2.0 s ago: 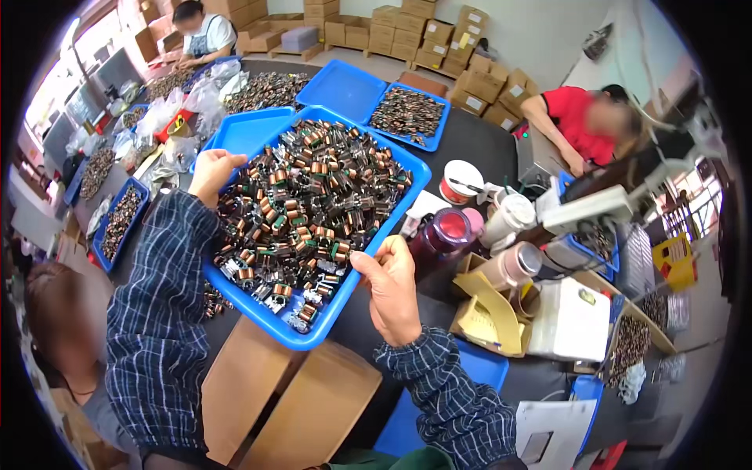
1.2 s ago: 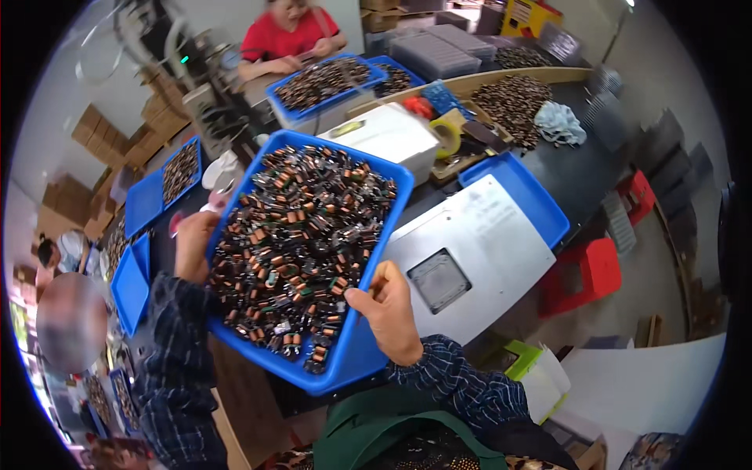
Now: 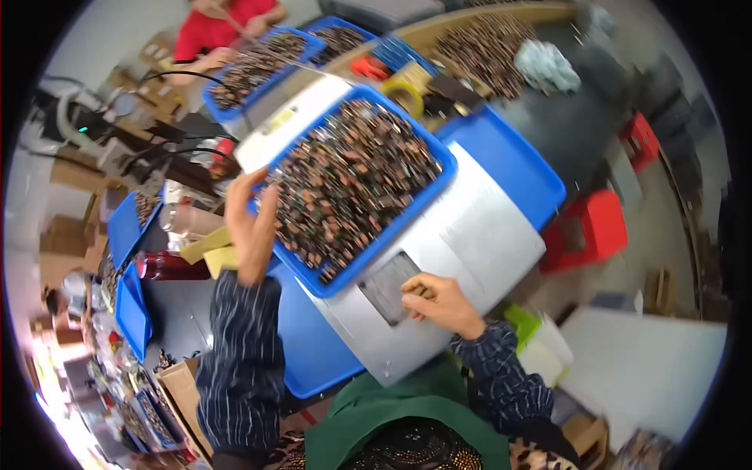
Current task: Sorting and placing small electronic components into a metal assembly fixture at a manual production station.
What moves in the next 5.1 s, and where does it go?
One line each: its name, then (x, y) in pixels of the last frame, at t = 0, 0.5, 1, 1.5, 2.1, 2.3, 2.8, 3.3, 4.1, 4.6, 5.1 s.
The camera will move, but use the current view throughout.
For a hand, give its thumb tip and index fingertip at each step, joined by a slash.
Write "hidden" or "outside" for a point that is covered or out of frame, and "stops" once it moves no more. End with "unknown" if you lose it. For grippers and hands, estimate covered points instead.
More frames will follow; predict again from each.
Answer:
blue tray full of copper coil components: (350, 186) (332, 182) stops
lime green and white plastic stool: (531, 343) (531, 343) (525, 353) (527, 342) (534, 303) (526, 290) (478, 335) (429, 371) hidden hidden (489, 303)
left hand: (271, 189)/(264, 173) (387, 381)/(397, 377) (376, 347)/(379, 347) (374, 363)/(364, 361) (383, 372)/(379, 377) (380, 374)/(381, 384) (391, 368)/(396, 370) (450, 390)/(448, 387) (391, 330)/(389, 327) (381, 363)/(384, 358) (312, 391)/(313, 379)
right hand: (406, 295)/(404, 294) (449, 384)/(447, 389) (475, 361)/(477, 361) (471, 365)/(471, 364) (486, 315)/(488, 310) (516, 300)/(517, 296) (528, 294)/(525, 290) (524, 298)/(520, 292) (479, 240)/(477, 235) (508, 292)/(506, 287) (484, 310)/(481, 305)

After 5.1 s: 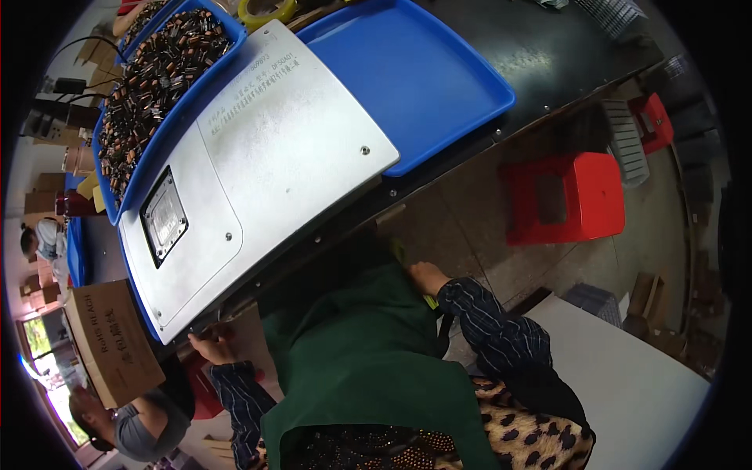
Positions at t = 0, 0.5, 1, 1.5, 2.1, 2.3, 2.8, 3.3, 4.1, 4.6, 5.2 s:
blue tray full of copper coil components: (153, 96) (153, 96) (153, 96) (167, 94) (177, 92) stops
small black and copper coil component: hidden hidden hidden hidden hidden hidden hidden (185, 68) (180, 195) (183, 206) (164, 171)
small black and copper coil component: hidden hidden hidden hidden hidden hidden hidden hidden (112, 201) (116, 204) (128, 219)
left hand: (188, 332)/(194, 321) (195, 335)/(199, 329) (120, 203)/(112, 192) (124, 167)/(103, 159) (119, 165)/(105, 160) (132, 146)/(124, 137) (133, 155)/(128, 142) (133, 157)/(128, 152) (147, 187)/(140, 169) (151, 188)/(143, 172) (162, 205)/(156, 188)
right hand: (410, 281)/(410, 273) (427, 262)/(427, 251) (191, 91)/(194, 79) (258, 9)/(275, 9) (231, 40)/(239, 21) (193, 65)/(190, 57) (190, 79)/(186, 66) (184, 77)/(184, 64) (184, 196)/(175, 190) (190, 202)/(177, 200) (171, 172)/(157, 167)

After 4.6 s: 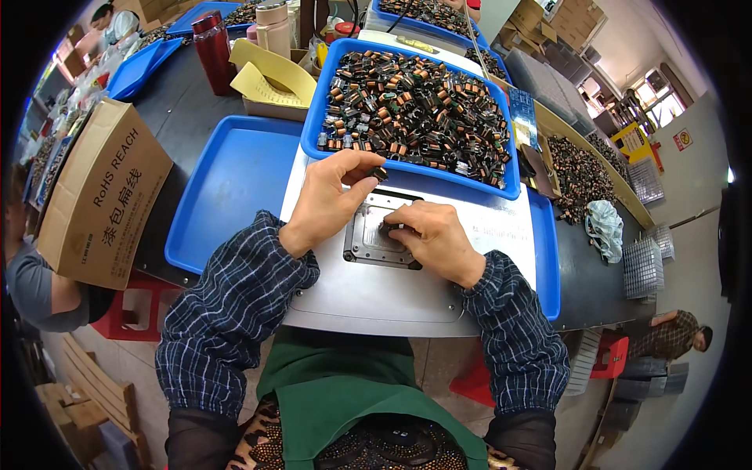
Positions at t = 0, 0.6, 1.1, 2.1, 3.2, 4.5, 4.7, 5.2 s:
small black and copper coil component: (387, 229) (417, 199) (431, 183) (417, 186) hidden hidden hidden hidden
small black and copper coil component: (378, 173) (377, 201) hidden hidden hidden (238, 226) stops
small black and copper coil component: hidden hidden hidden hidden hidden (369, 180) (386, 223) (384, 221)
small black and copper coil component: hidden hidden hidden hidden hidden hidden (507, 137) (410, 183)
left hand: (375, 181)/(380, 160) (373, 207)/(382, 190) (381, 229)/(394, 219) (370, 229)/(388, 221) (223, 204)/(225, 192) (364, 186)/(371, 169) (385, 228)/(390, 217) (386, 229)/(387, 223)
right hand: (395, 233)/(390, 221) (422, 207)/(417, 189) (439, 188)/(436, 172) (423, 192)/(420, 176) (541, 215)/(541, 213) (492, 146)/(496, 142) (510, 140)/(515, 131) (412, 192)/(413, 170)

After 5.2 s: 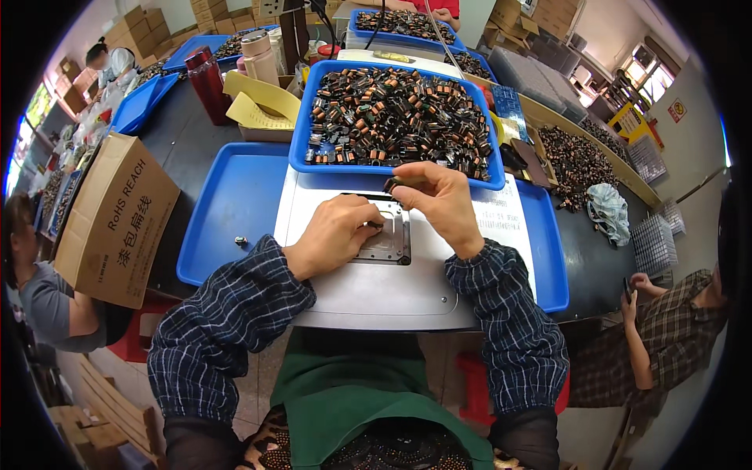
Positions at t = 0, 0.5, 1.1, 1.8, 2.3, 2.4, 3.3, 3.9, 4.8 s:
small black and copper coil component: (392, 186) (394, 185) (387, 197) (376, 224) (375, 225) hidden hidden hidden hidden
small black and copper coil component: hidden hidden hidden hidden hidden hidden hidden (415, 172) (391, 195)
left hand: (375, 232)/(375, 226) (372, 231)/(375, 224) (373, 234)/(377, 227) (285, 173)/(284, 156) (361, 162)/(359, 144) (360, 157)/(359, 143) (352, 203)/(363, 187) (360, 231)/(378, 221) (369, 232)/(381, 224)
right hand: (395, 194)/(394, 174) (395, 190)/(389, 173) (391, 206)/(384, 187) (367, 228)/(380, 220) (364, 230)/(380, 221) (368, 224)/(385, 216) (461, 152)/(466, 147) (420, 173)/(415, 161) (398, 199)/(392, 186)

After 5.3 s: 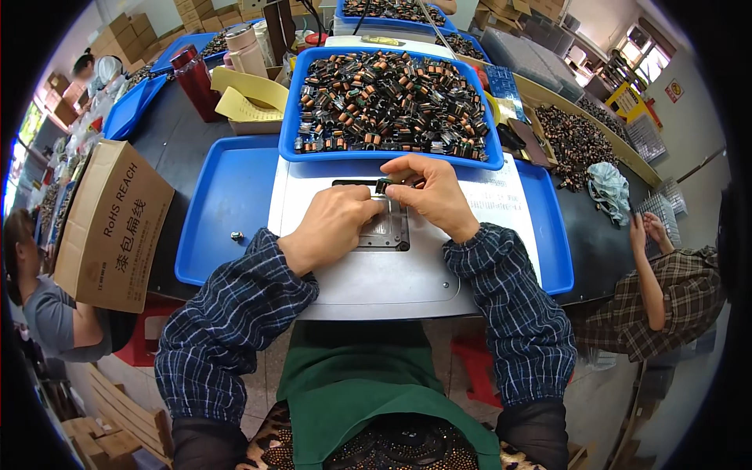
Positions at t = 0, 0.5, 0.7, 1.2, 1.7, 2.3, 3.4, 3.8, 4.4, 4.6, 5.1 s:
small black and copper coil component: hidden (283, 187) (251, 211) hidden hidden hidden hidden hidden hidden hidden hidden
small black and copper coil component: (383, 187) (373, 209) (369, 211) (369, 218) hidden hidden hidden hidden hidden hidden hidden
small black and copper coil component: hidden hidden hidden hidden hidden (462, 140) (372, 214) hidden hidden hidden hidden
small black and copper coil component: hidden hidden hidden hidden hidden (304, 136) (354, 181) (378, 210) (310, 209) (291, 209) (250, 210)
left hand: (364, 219)/(379, 208) (286, 192)/(288, 174) (253, 217)/(252, 202) (311, 143)/(306, 128) (314, 151)/(311, 145) (303, 136)/(304, 132) (354, 191)/(358, 173) (373, 214)/(382, 204) (365, 219)/(378, 208) (365, 216)/(378, 206) (247, 216)/(246, 201)
right hand: (390, 189)/(386, 172) (381, 213)/(374, 196) (377, 213)/(368, 200) (381, 218)/(377, 216) (488, 136)/(484, 139) (460, 131)/(461, 130) (375, 216)/(380, 209) (531, 175)/(537, 173) (478, 146)/(480, 137) (457, 148)/(468, 141) (459, 135)/(464, 126)

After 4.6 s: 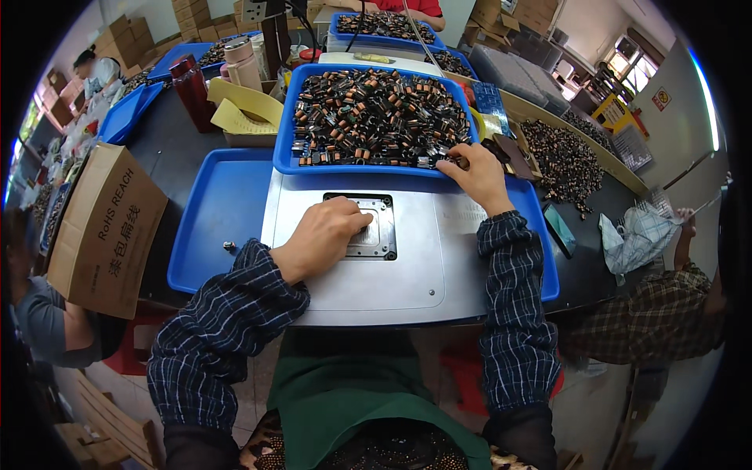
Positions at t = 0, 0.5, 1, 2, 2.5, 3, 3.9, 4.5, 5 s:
small black and copper coil component: (283, 220) (243, 220) hidden hidden hidden hidden hidden hidden hidden
small black and copper coil component: (452, 160) (449, 150) (365, 222) (360, 227) hidden hidden hidden hidden hidden
small black and copper coil component: hidden hidden hidden (346, 195) (360, 222) hidden hidden hidden hidden
small black and copper coil component: hidden hidden hidden hidden hidden (416, 165) (358, 223) (355, 226) hidden
small black and copper coil component: hidden hidden hidden hidden hidden hidden hidden (335, 142) (335, 189)
left hand: (354, 228)/(367, 218) (240, 226)/(240, 211) (318, 145)/(324, 132) (342, 197)/(347, 186) (355, 227)/(366, 215) (358, 228)/(367, 219) (335, 153)/(337, 128) (334, 148)/(340, 135) (340, 193)/(334, 186)
right hand: (442, 164)/(453, 157) (444, 151)/(450, 143) (371, 227)/(362, 212) (368, 225)/(361, 221) (441, 164)/(452, 155) (418, 174)/(414, 158) (360, 227)/(353, 216) (356, 228)/(353, 221) (424, 141)/(427, 149)

